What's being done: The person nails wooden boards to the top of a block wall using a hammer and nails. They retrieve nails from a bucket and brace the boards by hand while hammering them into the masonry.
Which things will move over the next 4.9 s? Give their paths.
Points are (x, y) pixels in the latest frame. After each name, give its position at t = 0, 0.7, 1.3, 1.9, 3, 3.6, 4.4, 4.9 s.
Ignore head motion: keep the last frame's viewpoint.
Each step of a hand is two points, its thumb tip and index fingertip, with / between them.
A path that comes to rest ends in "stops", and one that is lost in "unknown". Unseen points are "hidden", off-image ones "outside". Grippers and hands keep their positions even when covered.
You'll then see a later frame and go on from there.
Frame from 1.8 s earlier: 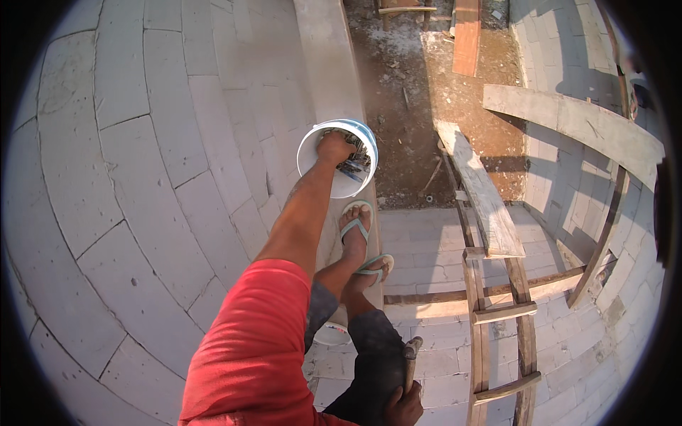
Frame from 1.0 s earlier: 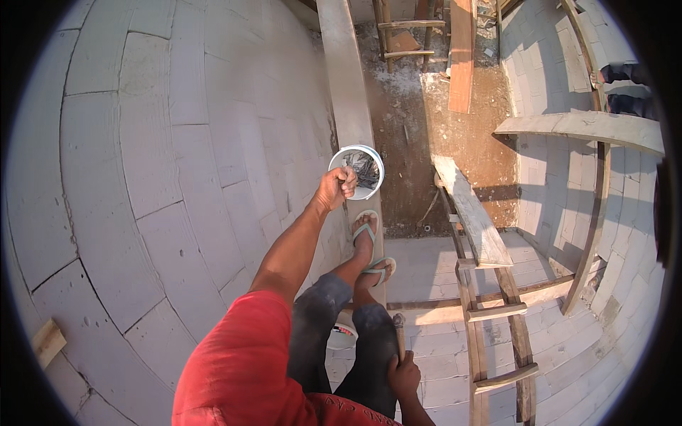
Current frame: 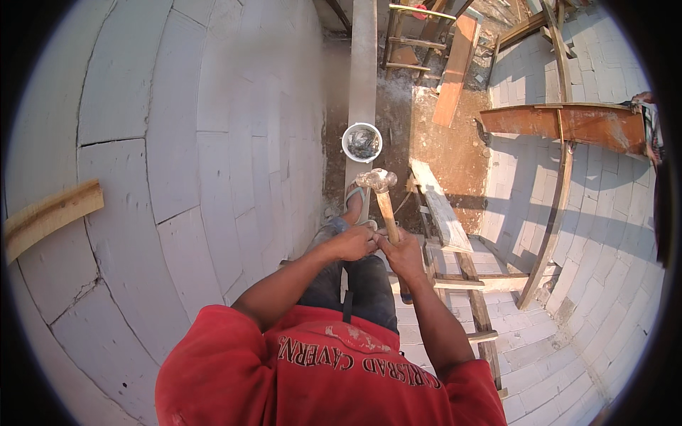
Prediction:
ball-peen hammer with wooden handle: (389, 222) (409, 180) (451, 252) (416, 186) (461, 145) (260, 247) (70, 203) (72, 175)
handful of metal nails: (374, 237) (246, 189) hidden hidden hidden hidden hidden hidden
left hand: (377, 245)/(370, 249) (237, 180)/(243, 196) (158, 103)/(157, 102) (168, 71)/(159, 81) outside unknown
right hand: (375, 237)/(379, 233) (400, 185)/(407, 185) (440, 254)/(446, 262) (409, 192)/(416, 200) (446, 134)/(445, 151) (311, 238)/(297, 259) (98, 146)/(91, 159) (93, 131)/(94, 153)

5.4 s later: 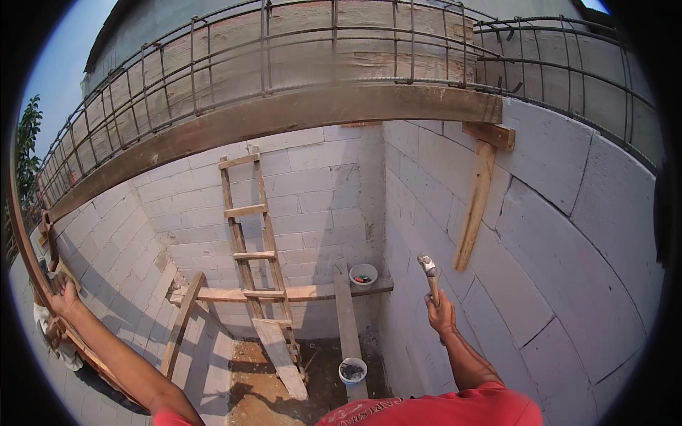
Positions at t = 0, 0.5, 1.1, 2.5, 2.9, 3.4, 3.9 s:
ball-peen hammer with wooden handle: (435, 293) (419, 317) (421, 323) (360, 331) (339, 351) (361, 339) (375, 350)
long orange plywood board: (37, 272) (30, 258) (75, 271) (140, 213) (238, 264) (254, 288) (283, 269)
left hand: (47, 283)/(53, 284) (48, 271)/(53, 273) (66, 270)/(76, 273) (148, 318)/(157, 311) (219, 334)/(233, 325) (192, 363)/(175, 362) (175, 271)/(161, 254)
right hand: (429, 298)/(432, 296) (415, 323)/(419, 322) (412, 332)/(422, 325) (341, 335)/(348, 311) (315, 316)/(318, 299) (365, 295)/(358, 296) (371, 309)/(367, 319)

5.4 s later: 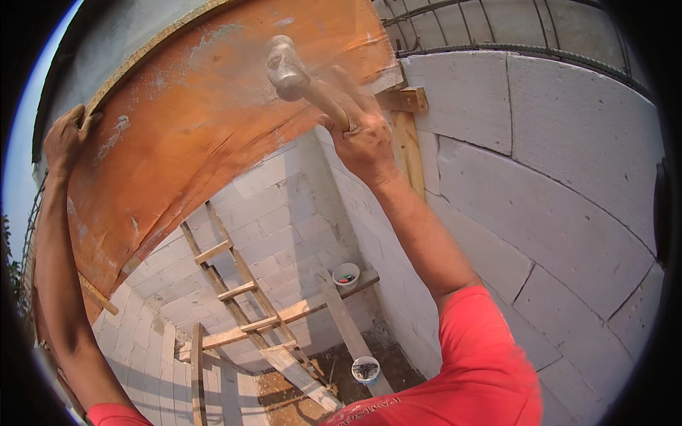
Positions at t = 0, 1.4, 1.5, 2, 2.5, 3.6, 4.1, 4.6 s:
ball-peen hammer with wooden handle: (328, 106) (312, 149) (315, 175) (334, 327) (336, 367) (345, 354) (346, 354) (334, 297)
long orange plywood board: (176, 144) (190, 108) (192, 115) (137, 156) stops
handful of metal nails: hidden hidden hidden (325, 339) hidden (344, 367) (336, 374) (317, 314)
left hand: (91, 113)/(78, 120) (137, 63)/(128, 53) (142, 66)/(130, 54) (311, 321)/(317, 324) (329, 364)/(335, 361) (329, 359)/(339, 356) (323, 365)/(333, 367) (312, 304)/(321, 301)
right hand: (321, 120)/(320, 87) (321, 134)/(293, 119) (326, 164)/(302, 144) (336, 340)/(333, 329) (340, 377)/(338, 370) (343, 369)/(345, 363) (339, 368)/(346, 365) (318, 313)/(323, 306)

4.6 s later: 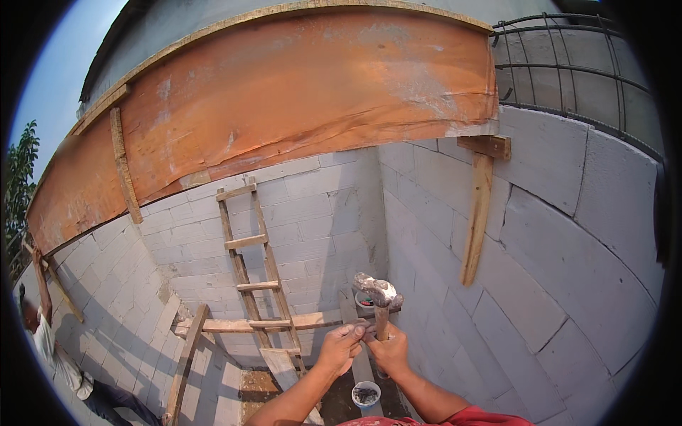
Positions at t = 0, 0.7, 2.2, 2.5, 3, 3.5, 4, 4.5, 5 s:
ball-peen hammer with wooden handle: (382, 322) (461, 207) (455, 128) (452, 123) (470, 127) (462, 129) (466, 128) (456, 123) (457, 123)
long orange plywood board: (240, 106) (275, 95) (303, 92) (306, 84) (238, 107) (266, 96) (274, 90) (284, 85) (286, 84)
left hand: (359, 324)/(367, 323) (424, 21)/(402, 10) (418, 13)/(394, 1) outside (366, 372)/(372, 371) (380, 346)/(384, 353) (380, 240)/(378, 242) (408, 3)/(402, 2) outside
right hand: (362, 334)/(367, 328) (442, 192)/(439, 189) (423, 133)/(455, 115) (420, 129)/(447, 116) (435, 130)/(463, 115) (431, 130)/(458, 119) (435, 132)/(464, 121) (427, 130)/(456, 120) (428, 131)/(455, 120)

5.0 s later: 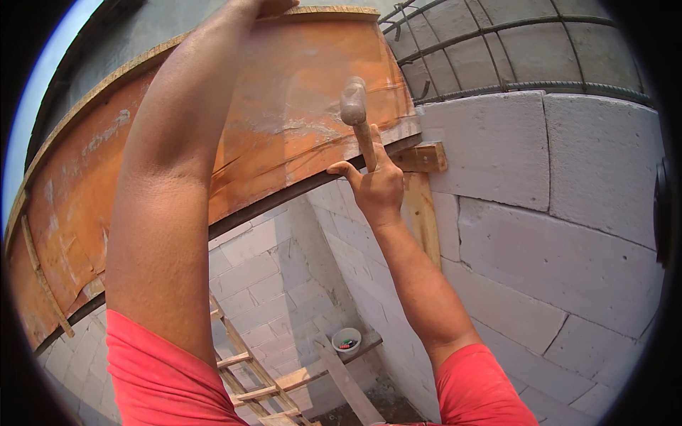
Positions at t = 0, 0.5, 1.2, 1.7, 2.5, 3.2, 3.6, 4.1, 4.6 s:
ball-peen hammer with wooden handle: (365, 145) (374, 147) (444, 224) (442, 185) (461, 179) (463, 168) (435, 119) (438, 120) (450, 117)
long orange plywood board: (170, 154) (190, 146) (198, 133) (192, 131) (189, 134) (201, 134) (195, 137) (197, 137) (204, 134)
left hand: (279, 5)/(279, 6) (422, 62)/(418, 61) (411, 121)/(412, 118) (412, 118)/(412, 117) (407, 113)/(412, 110) (416, 58)/(425, 97) (424, 61)/(429, 111) (430, 97)/(426, 105) (439, 72)/(435, 107)
right hand: (329, 168)/(364, 141) (325, 166)/(370, 136) (440, 214)/(451, 199) (440, 175)/(465, 146) (442, 173)/(468, 146) (434, 153)/(443, 149) (416, 110)/(421, 104) (420, 112)/(421, 110) (428, 102)/(429, 100)

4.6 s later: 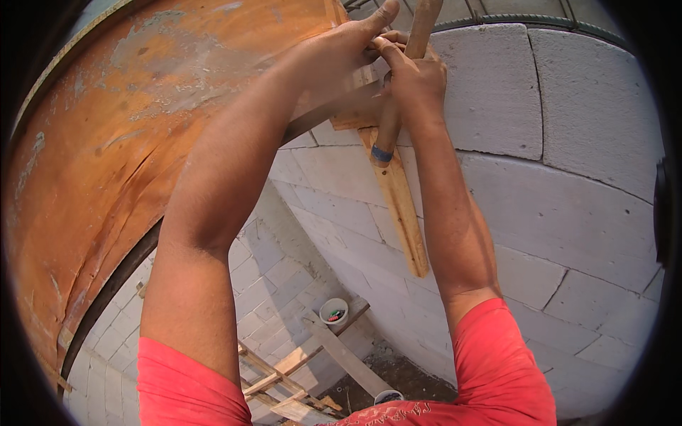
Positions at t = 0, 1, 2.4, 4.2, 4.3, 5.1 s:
ball-peen hammer with wooden handle: (412, 59) (434, 150) (424, 143) (422, 133) (424, 134) (418, 331)
long orange plywood board: (123, 133) (121, 126) (117, 130) (114, 143) (115, 145) (91, 197)
left hand: (394, 8)/(392, 50) (363, 68)/(365, 67) (366, 74)/(361, 70) outside outside (352, 328)/(363, 334)
right hand: (383, 43)/(385, 41) (425, 134)/(423, 127) (418, 127)/(441, 94) (416, 123)/(453, 87) (406, 124)/(441, 87) (400, 338)/(404, 330)

